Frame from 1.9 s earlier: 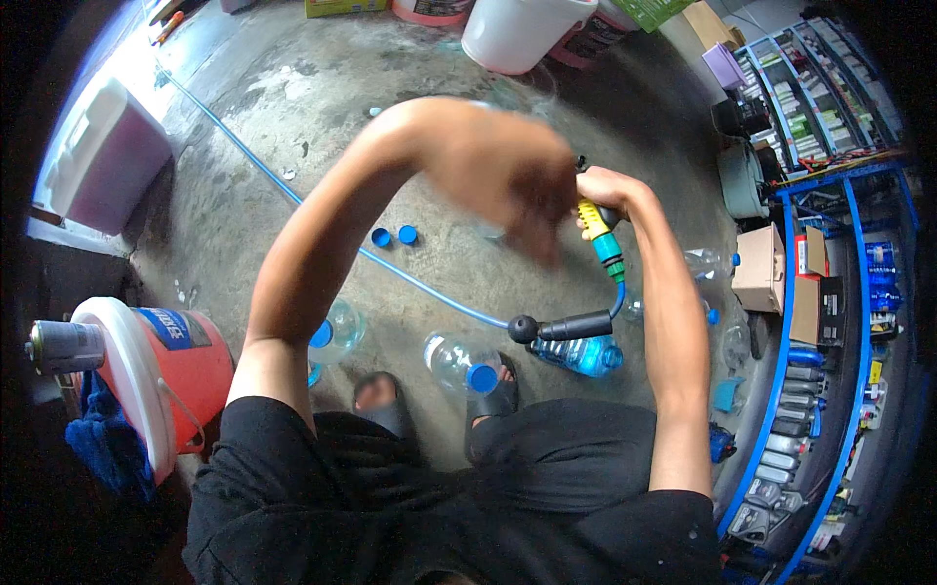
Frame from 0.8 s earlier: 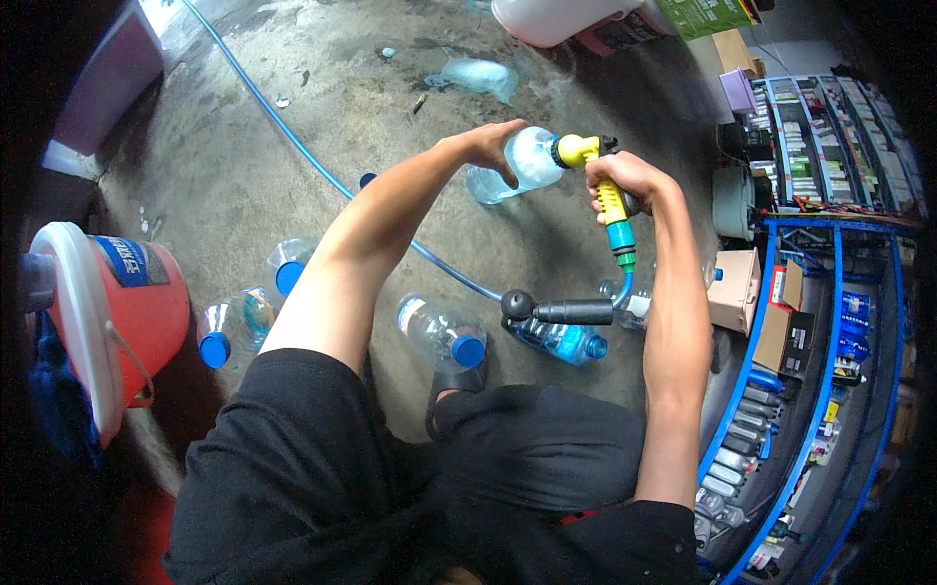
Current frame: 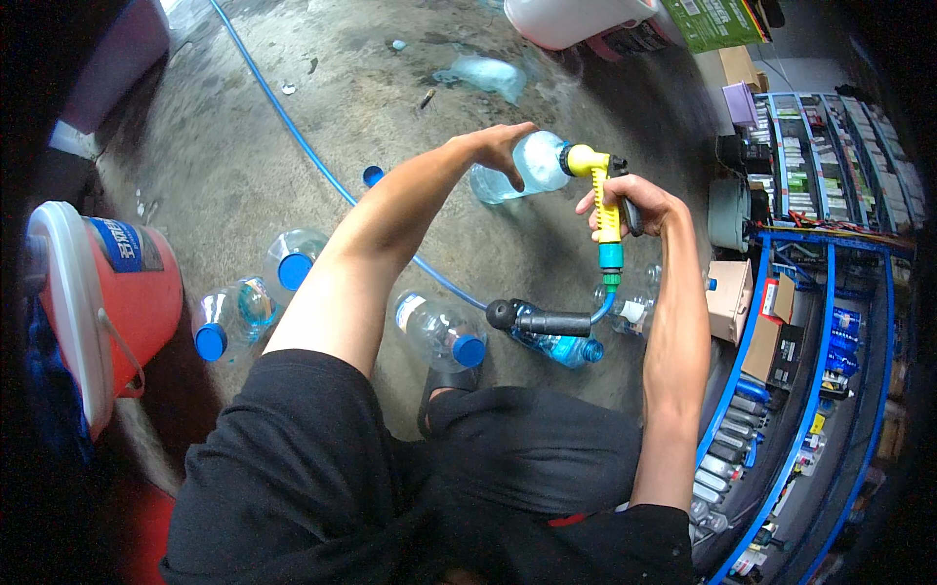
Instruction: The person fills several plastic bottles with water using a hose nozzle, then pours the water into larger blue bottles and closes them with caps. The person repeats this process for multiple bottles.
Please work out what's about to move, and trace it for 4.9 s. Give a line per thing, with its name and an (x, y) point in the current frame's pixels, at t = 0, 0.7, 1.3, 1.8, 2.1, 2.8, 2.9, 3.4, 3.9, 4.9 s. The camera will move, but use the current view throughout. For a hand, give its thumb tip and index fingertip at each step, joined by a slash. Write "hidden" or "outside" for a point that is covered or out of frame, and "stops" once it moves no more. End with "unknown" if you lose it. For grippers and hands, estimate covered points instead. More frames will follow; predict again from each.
yellow spray nozzle on blue hose: (605, 202) (608, 209) (604, 227) (595, 241) stops
clear round plastic bottle: (523, 167) (523, 167) (527, 167) (527, 166) (529, 177) (521, 218) stops
large blue square bottle: (559, 345) (559, 345) (559, 345) (559, 345) (556, 334) (593, 301) (593, 296) (581, 289) (580, 290) (589, 292)
left hand: (517, 188)/(538, 136) (517, 189)/(541, 137) (514, 189)/(536, 135) (503, 185)/(529, 131) (502, 197)/(529, 143) (490, 247)/(519, 185) (488, 247)/(520, 184) (490, 246)/(528, 189) stops
right hand: (602, 201)/(581, 210) (609, 197)/(580, 220) (607, 223)/(588, 213) (592, 321)/(598, 303) (523, 365)/(567, 326) (569, 336)/(597, 281) (574, 330)/(601, 270) (583, 314)/(600, 253) (585, 310)/(597, 247) (595, 307)/(602, 249)

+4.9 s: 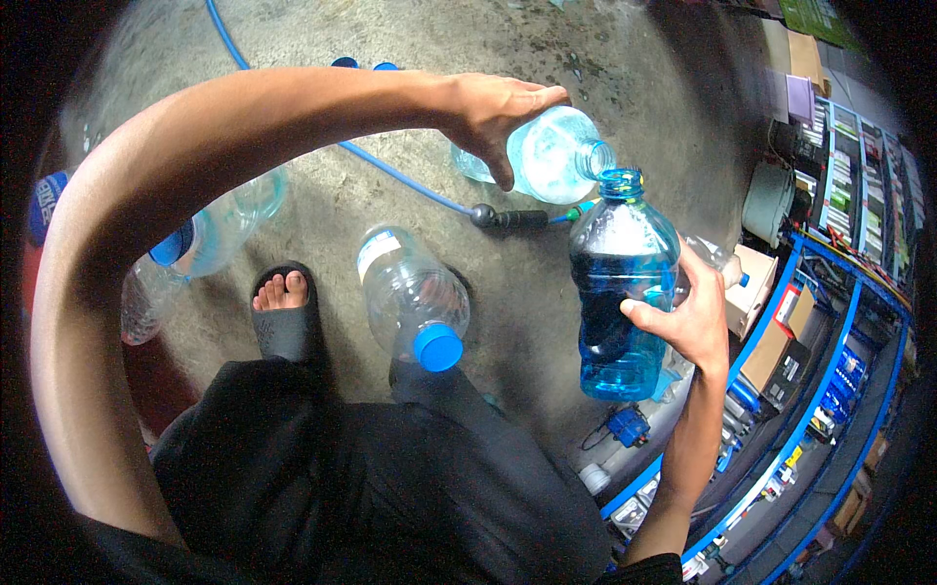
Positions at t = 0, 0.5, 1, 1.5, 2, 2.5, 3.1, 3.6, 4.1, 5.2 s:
large blue square bottle: (625, 290) (626, 293) (622, 289) (619, 269) (582, 311) (572, 321) (560, 321) stops
blue bottle cap: (344, 64) (344, 64) (344, 64) hidden hidden hidden (323, 62) (600, 128) (589, 152) (585, 149)
left hand: (497, 182)/(566, 114) (496, 181)/(568, 113) (497, 183)/(564, 113) (468, 160)/(557, 91) (374, 87)/(414, 68) (365, 74)/(397, 60) (315, 73)/(325, 48) (570, 148)/(599, 104) (549, 159)/(601, 139) (558, 152)/(598, 145)
right hand: (625, 304)/(651, 220) (630, 308)/(647, 240) (620, 307)/(648, 220) (609, 304)/(651, 235) (551, 330)/(608, 311) (528, 333)/(587, 323) (515, 333)/(571, 325) (437, 364)/(447, 361) (500, 189)/(590, 181) (479, 168)/(587, 138)

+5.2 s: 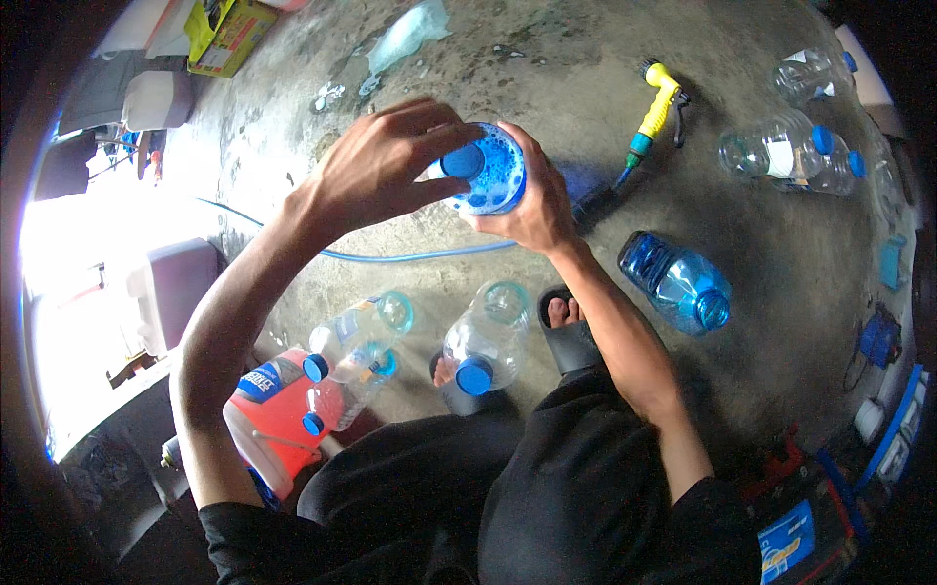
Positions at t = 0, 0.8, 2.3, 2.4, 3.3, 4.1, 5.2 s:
yellow spray nozzle on blue hose: (656, 111) (656, 111) (656, 111) (656, 111) (656, 111) (656, 111) (513, 80)
clear round plastic bottle: (486, 171) (731, 105) (747, 345) stops
blue bottle cap: (461, 159) (875, 117) hidden hidden hidden (799, 379) (799, 379)
clear round plastic bottle: (362, 331) (362, 331) (391, 260) (404, 242) (508, 91) (523, 86) (552, 64)
blue bottle cap: (315, 367) (315, 367) (288, 289) (292, 272) (350, 133) (431, 287) hidden
left hand: (457, 178)/(476, 138) (195, 245)/(186, 128) (296, 318)/(283, 274) (303, 296)/(285, 250) (376, 150)/(366, 139) (430, 300)/(429, 280) (499, 129)/(441, 62)
right hand: (472, 216)/(501, 124) (701, 199)/(787, 46) (541, 330)/(519, 237) (495, 313)/(449, 214) (467, 148)/(461, 40) (700, 126)/(718, 107) (541, 76)/(556, 80)

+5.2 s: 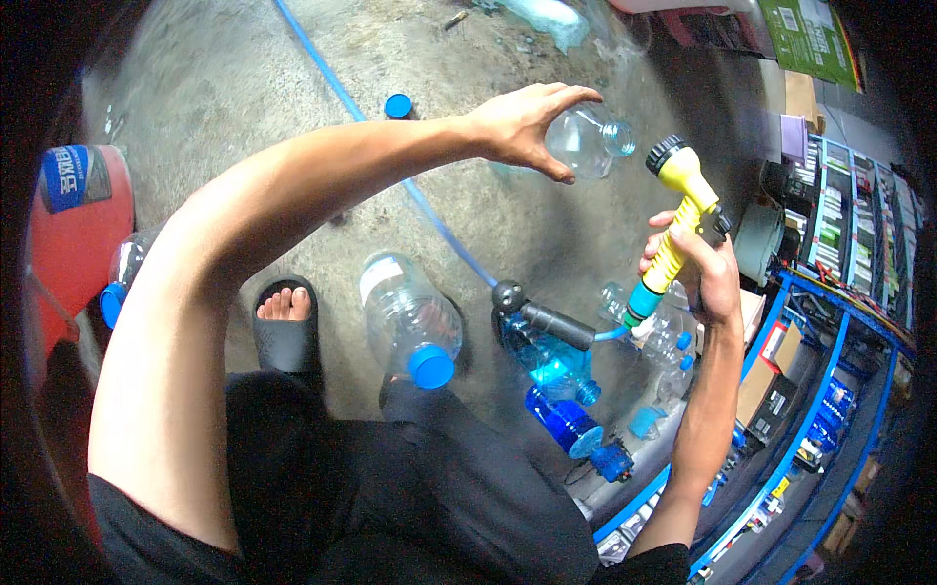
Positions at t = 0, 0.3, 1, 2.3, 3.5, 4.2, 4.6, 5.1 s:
yellow spray nozzle on blue hose: (679, 227) (671, 224) (676, 213) (684, 202) (681, 193) (686, 200) stops
clear round plastic bottle: (577, 143) (585, 142) (590, 143) (597, 147) stops
right hand: (672, 227)/(655, 220) (662, 227)/(647, 229) (661, 212)/(664, 222) (659, 203)/(682, 211) (674, 187)/(692, 222) (679, 194)/(696, 226) stops

